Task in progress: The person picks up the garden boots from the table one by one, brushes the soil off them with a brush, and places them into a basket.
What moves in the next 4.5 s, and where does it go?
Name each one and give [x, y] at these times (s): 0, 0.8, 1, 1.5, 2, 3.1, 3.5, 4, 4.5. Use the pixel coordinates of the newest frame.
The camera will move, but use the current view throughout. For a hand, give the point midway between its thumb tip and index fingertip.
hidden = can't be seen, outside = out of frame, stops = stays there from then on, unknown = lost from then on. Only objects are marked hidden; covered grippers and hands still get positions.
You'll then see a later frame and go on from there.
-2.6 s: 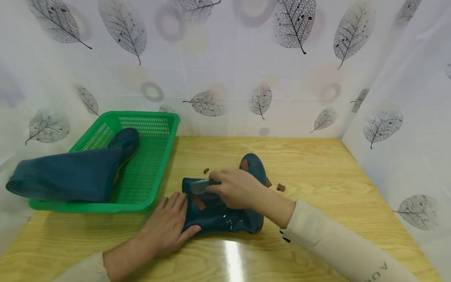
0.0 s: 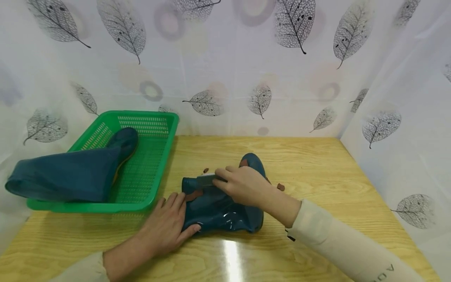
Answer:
gray-blue scrub brush: [211, 181] [205, 184] [208, 173] [208, 180] [209, 185] [211, 192] [211, 194] [213, 170] [239, 155]
right hand: [217, 185] [211, 185] [213, 176] [214, 183] [216, 185] [219, 190] [220, 193] [221, 175] [244, 161]

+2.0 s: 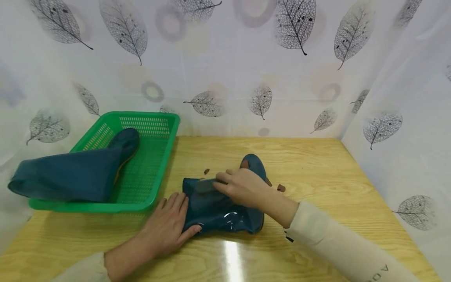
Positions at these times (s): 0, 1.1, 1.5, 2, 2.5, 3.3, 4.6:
gray-blue scrub brush: [210, 186] [211, 192] [212, 195] [214, 170] [239, 156] [263, 163] [267, 162]
left hand: [194, 211] [194, 211] [194, 212] [194, 211] [193, 210] [189, 200] [189, 168]
right hand: [217, 186] [220, 190] [220, 193] [222, 176] [245, 162] [269, 171] [273, 171]

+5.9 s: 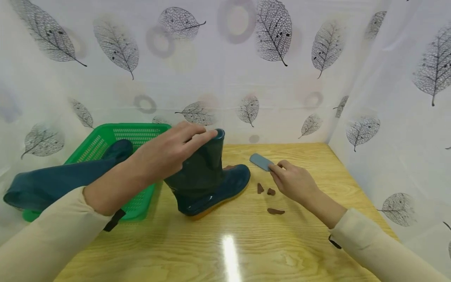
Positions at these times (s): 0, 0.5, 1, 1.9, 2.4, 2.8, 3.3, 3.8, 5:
dark teal rubber boot: [204, 179] [208, 182] [199, 192] [194, 196] [190, 190] [192, 196] [193, 195] [194, 194] [192, 191]
gray-blue scrub brush: [264, 164] [259, 171] [256, 173] [205, 185] [200, 193] [200, 186] [198, 185] [199, 184] [198, 192]
left hand: [202, 142] [201, 162] [197, 216] [185, 217] stops
right hand: [270, 172] [266, 178] [262, 179] [219, 185] [214, 189] stops

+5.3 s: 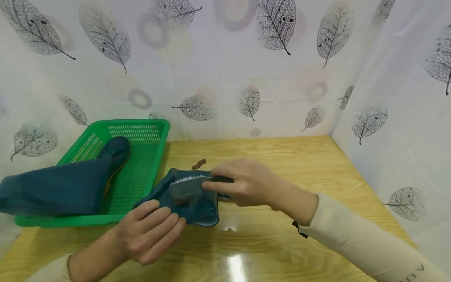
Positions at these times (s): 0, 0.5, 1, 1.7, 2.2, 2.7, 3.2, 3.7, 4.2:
dark teal rubber boot: [192, 201] [193, 201] [193, 197] [193, 195] [194, 194] [197, 200] [200, 203] [201, 205] [202, 206]
gray-blue scrub brush: [195, 186] [201, 183] [202, 178] [205, 177] [215, 158] [239, 162] [249, 164] [246, 161] [245, 163]
left hand: [183, 226] [183, 225] [183, 227] [183, 225] [183, 227] [185, 245] [187, 256] [198, 257] [211, 218]
right hand: [210, 186] [213, 184] [216, 179] [216, 176] [222, 162] [246, 165] [253, 168] stops

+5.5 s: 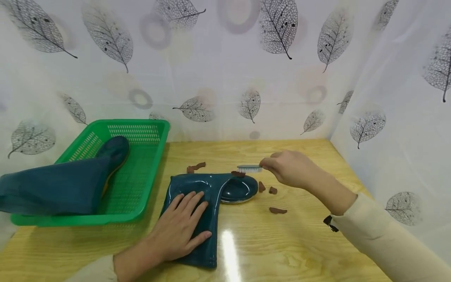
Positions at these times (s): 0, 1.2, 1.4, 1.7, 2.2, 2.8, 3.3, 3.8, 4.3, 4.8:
gray-blue scrub brush: [254, 167] [270, 167] [271, 164] [274, 156] [291, 167] [299, 168] [302, 169] stops
right hand: [262, 168] [278, 171] [280, 168] [282, 162] [297, 172] [304, 173] [306, 175] [310, 175] stops

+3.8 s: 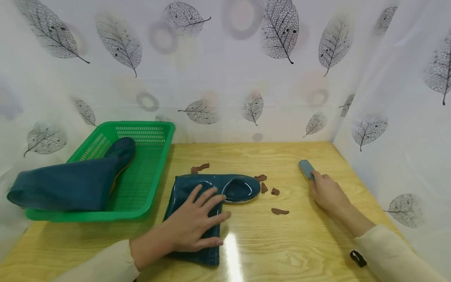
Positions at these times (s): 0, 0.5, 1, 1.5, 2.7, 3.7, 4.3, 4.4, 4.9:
dark teal rubber boot: [204, 207] [204, 206] [201, 206] [197, 195] [143, 161] [143, 155] [141, 177] [145, 180] [149, 181]
left hand: [225, 228] [224, 234] [223, 228] [216, 195] [150, 141] [161, 118] [157, 147] [162, 154] [175, 152]

